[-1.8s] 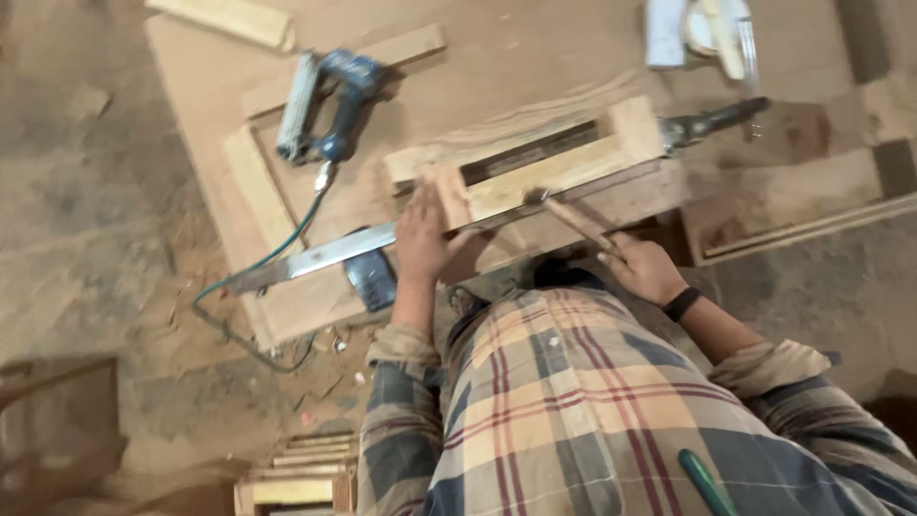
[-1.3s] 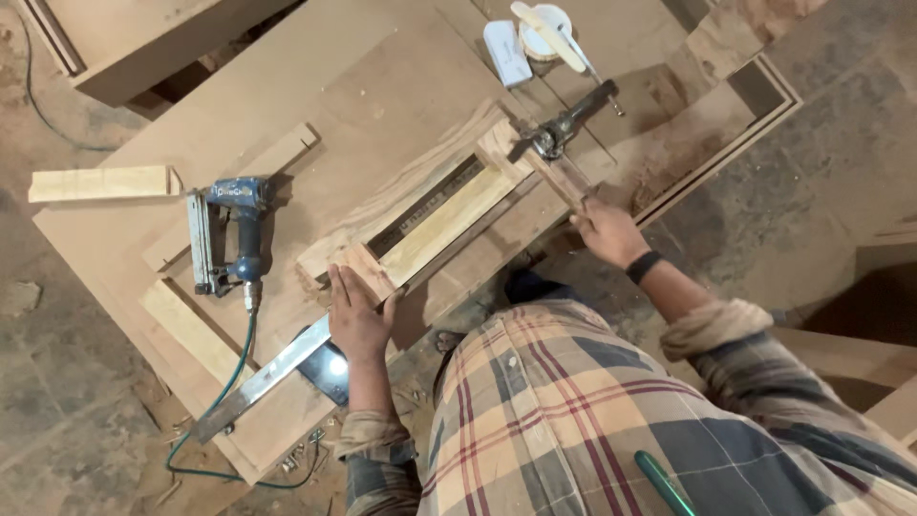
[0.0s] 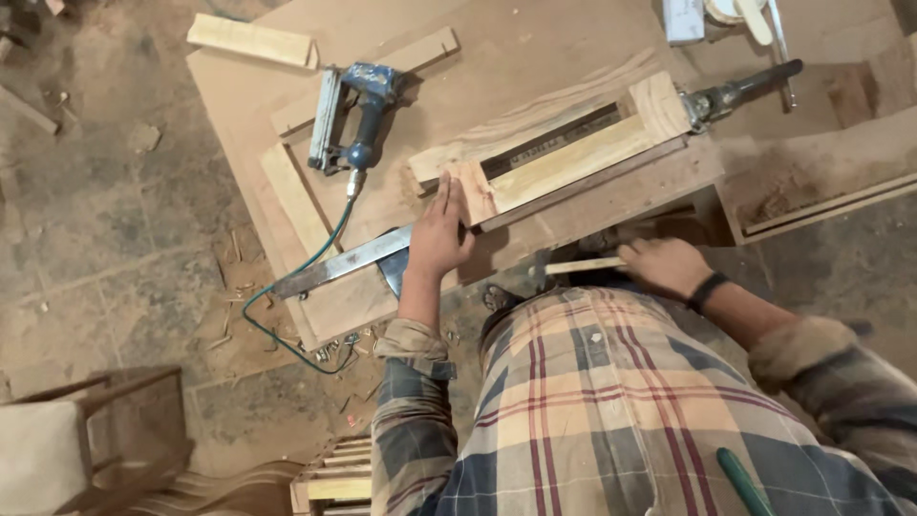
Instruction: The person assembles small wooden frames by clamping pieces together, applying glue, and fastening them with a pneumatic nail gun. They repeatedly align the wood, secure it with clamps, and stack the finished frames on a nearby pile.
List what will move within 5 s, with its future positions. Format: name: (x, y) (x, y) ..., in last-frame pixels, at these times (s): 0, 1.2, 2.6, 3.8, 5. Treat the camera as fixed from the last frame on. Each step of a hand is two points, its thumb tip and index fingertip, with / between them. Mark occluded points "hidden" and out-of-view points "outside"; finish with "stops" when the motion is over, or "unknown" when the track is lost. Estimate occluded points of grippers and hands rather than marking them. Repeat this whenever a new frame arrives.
wooden-handled hammer: (580, 267) (683, 168) hidden (786, 183) (786, 183)
blue pneumatic nail gun: (355, 115) (355, 115) (355, 115) (350, 108) (609, 146)
wooden rail frame with two end blocks: (565, 162) (565, 162) (570, 172) (573, 190) (568, 162)
long metal bar clamp: (523, 195) (523, 195) (544, 203) (552, 206) (508, 191)
green air hose: (269, 290) (269, 290) (269, 290) (269, 290) (767, 192)
left hand: (467, 236)/(451, 181) (491, 228)/(447, 187) (509, 225)/(473, 204) (368, 150)/(349, 145) (508, 229)/(447, 172)
right hand: (623, 268)/(629, 260) (692, 211)/(680, 225) (711, 172)/(718, 138) (665, 166)/(669, 126) (642, 143)/(646, 154)

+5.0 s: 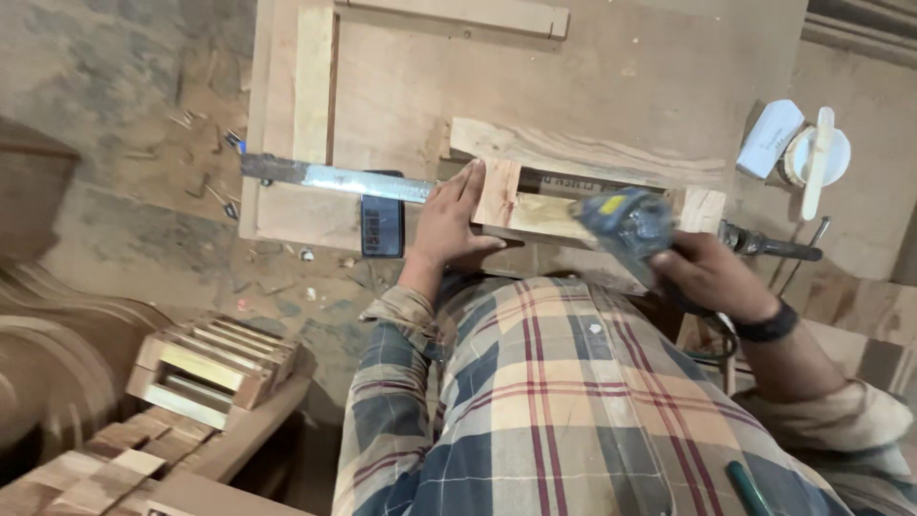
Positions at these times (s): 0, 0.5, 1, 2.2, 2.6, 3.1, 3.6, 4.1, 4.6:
blue pneumatic nail gun: (633, 236) (583, 222) (572, 225) (730, 175) (685, 206) (596, 186) (575, 179) (568, 179) (575, 180)
green air hose: (721, 348) (689, 337) (684, 337) hidden hidden hidden hidden hidden hidden
left hand: (499, 246)/(478, 161) (496, 240)/(501, 162) (495, 237)/(504, 161) (595, 229)/(603, 159) (608, 222)/(602, 174) (493, 267)/(474, 253) (491, 271)/(465, 272) stops
right hand: (662, 254)/(658, 263) (606, 229)/(613, 254) (587, 228)/(601, 258) (742, 219)/(701, 210) (712, 238)/(661, 228) (641, 210)/(635, 201) (726, 159)/(762, 168) (741, 157)/(751, 161) (731, 147)/(766, 142)

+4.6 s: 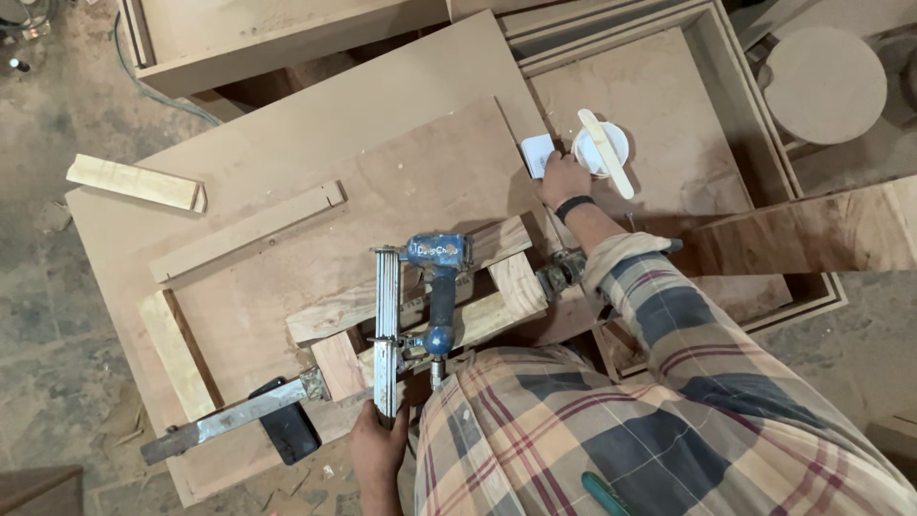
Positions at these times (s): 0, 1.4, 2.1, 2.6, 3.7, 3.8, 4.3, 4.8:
silver strip of nails: hidden hidden hidden (543, 190) (429, 290) (415, 294) (403, 284) (404, 283)
left hand: (406, 404)/(384, 419) (408, 407)/(387, 410) (409, 406)/(387, 410) (409, 399)/(387, 402) (416, 391)/(402, 388) (416, 392)/(403, 385) (418, 392)/(410, 384) (418, 392)/(411, 384)
right hand: (537, 180)/(560, 160) (551, 172)/(555, 164) (562, 164)/(567, 158) (551, 176)/(556, 166) (437, 265)/(436, 242) (425, 269)/(424, 245) (394, 254)/(402, 237) (410, 265)/(414, 251)

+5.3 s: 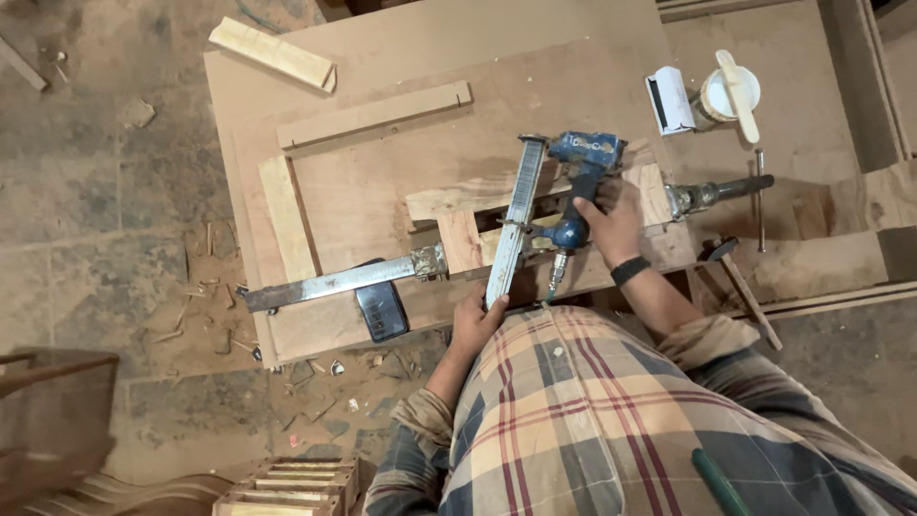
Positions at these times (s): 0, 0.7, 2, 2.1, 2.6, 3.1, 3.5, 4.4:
blue pneumatic nail gun: (562, 192) (591, 186) (530, 247) (530, 248) (527, 240) (535, 225) (652, 226) (707, 238)
green air hose: (549, 298) hidden (680, 318) (679, 318) (672, 319) (677, 312) (742, 356) (693, 361)
left hand: (506, 298)/(496, 294) (431, 216)/(487, 204) (477, 280)/(460, 227) (477, 279)/(461, 228) (476, 278)/(461, 226) (476, 276)/(461, 225) (489, 270)/(461, 227) (520, 266)/(503, 216)
right hand: (571, 186)/(591, 174) (601, 209)/(583, 192) (537, 259)/(563, 258) (537, 260)/(562, 257) (533, 251)/(539, 243) (553, 239)/(571, 242) (645, 225)/(657, 240) (698, 246)/(711, 271)

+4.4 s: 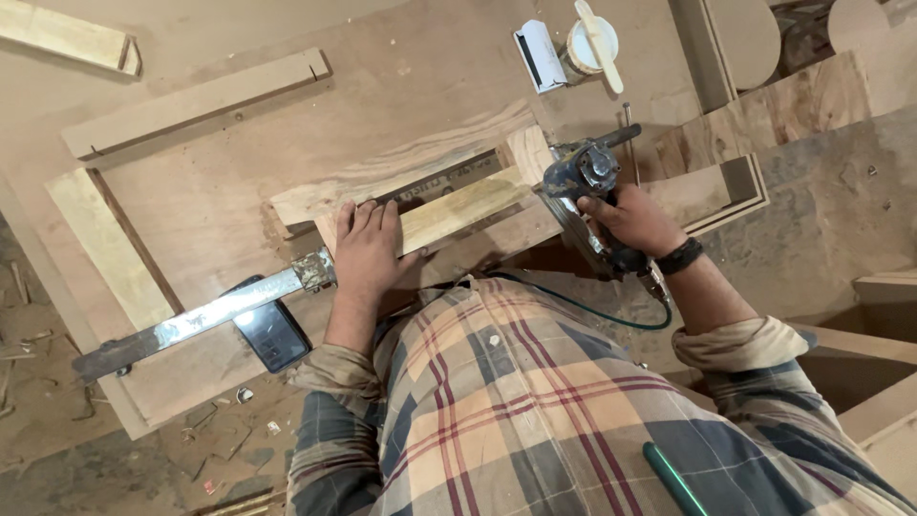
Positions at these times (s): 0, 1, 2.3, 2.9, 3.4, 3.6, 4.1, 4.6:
blue pneumatic nail gun: (590, 193) (586, 190) (399, 108) (181, 146) stops
long metal bar clamp: (375, 252) (375, 252) (375, 252) (375, 252) (375, 252) (375, 252) (416, 229) (419, 232)
green air hose: (595, 311) (593, 315) (394, 292) (157, 389) (124, 368) stops
left hand: (419, 251)/(390, 201) (420, 249)/(387, 201) (417, 301)/(423, 275) (188, 382)/(168, 374) (373, 301)/(370, 294) (406, 282)/(403, 274) (464, 242)/(436, 190) (465, 240)/(431, 194)
right hand: (583, 201)/(597, 223) (578, 189)/(587, 211) (453, 68)/(406, 108) (362, 180)/(347, 175) (550, 252)/(550, 245) (576, 248)/(587, 243) (619, 173)/(623, 170) (605, 128)/(607, 122)

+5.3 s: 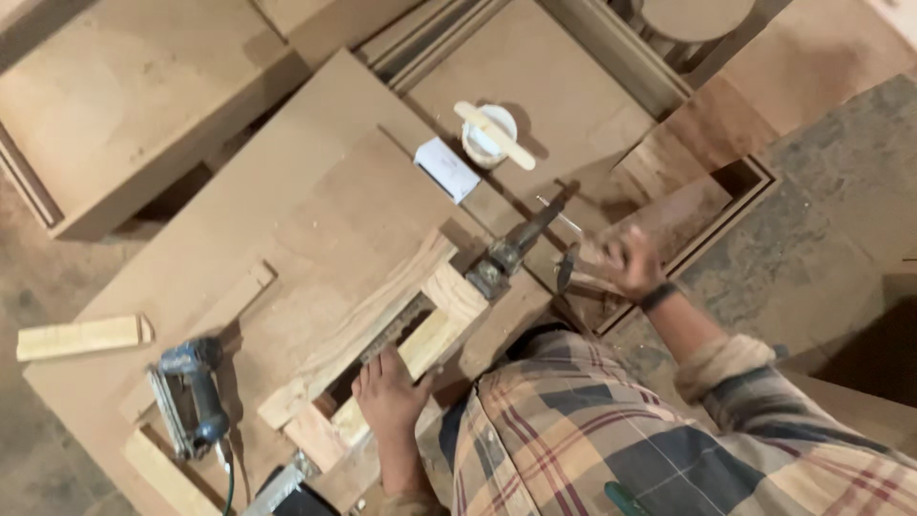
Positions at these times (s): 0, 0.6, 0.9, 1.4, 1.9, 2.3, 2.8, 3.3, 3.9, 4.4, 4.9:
wooden rail frame with two end blocks: (398, 370) (396, 370) (397, 370) (399, 372) (406, 378) (299, 320) (170, 482) outside outside outside outside
long metal bar clamp: (384, 381) (382, 383) (377, 390) (375, 395) (354, 415) stops
flat wooden spacer with pale strip: hidden hidden hidden hidden hidden (357, 373) (285, 275) (316, 252) (302, 284) stops
left hand: (439, 368)/(390, 343) (440, 366)/(388, 344) (441, 368)/(388, 343) (440, 366)/(390, 340) (445, 373)/(399, 348) (308, 339)/(326, 300) (141, 487)/(174, 452) outside outside outside outside
right hand: (621, 203)/(605, 223) (551, 200)/(544, 208) (609, 201)/(578, 217) (614, 183)/(582, 193) (526, 332)/(517, 320) (410, 389)/(370, 318) (334, 291)/(313, 236) (326, 281)/(313, 236) outside outside outside

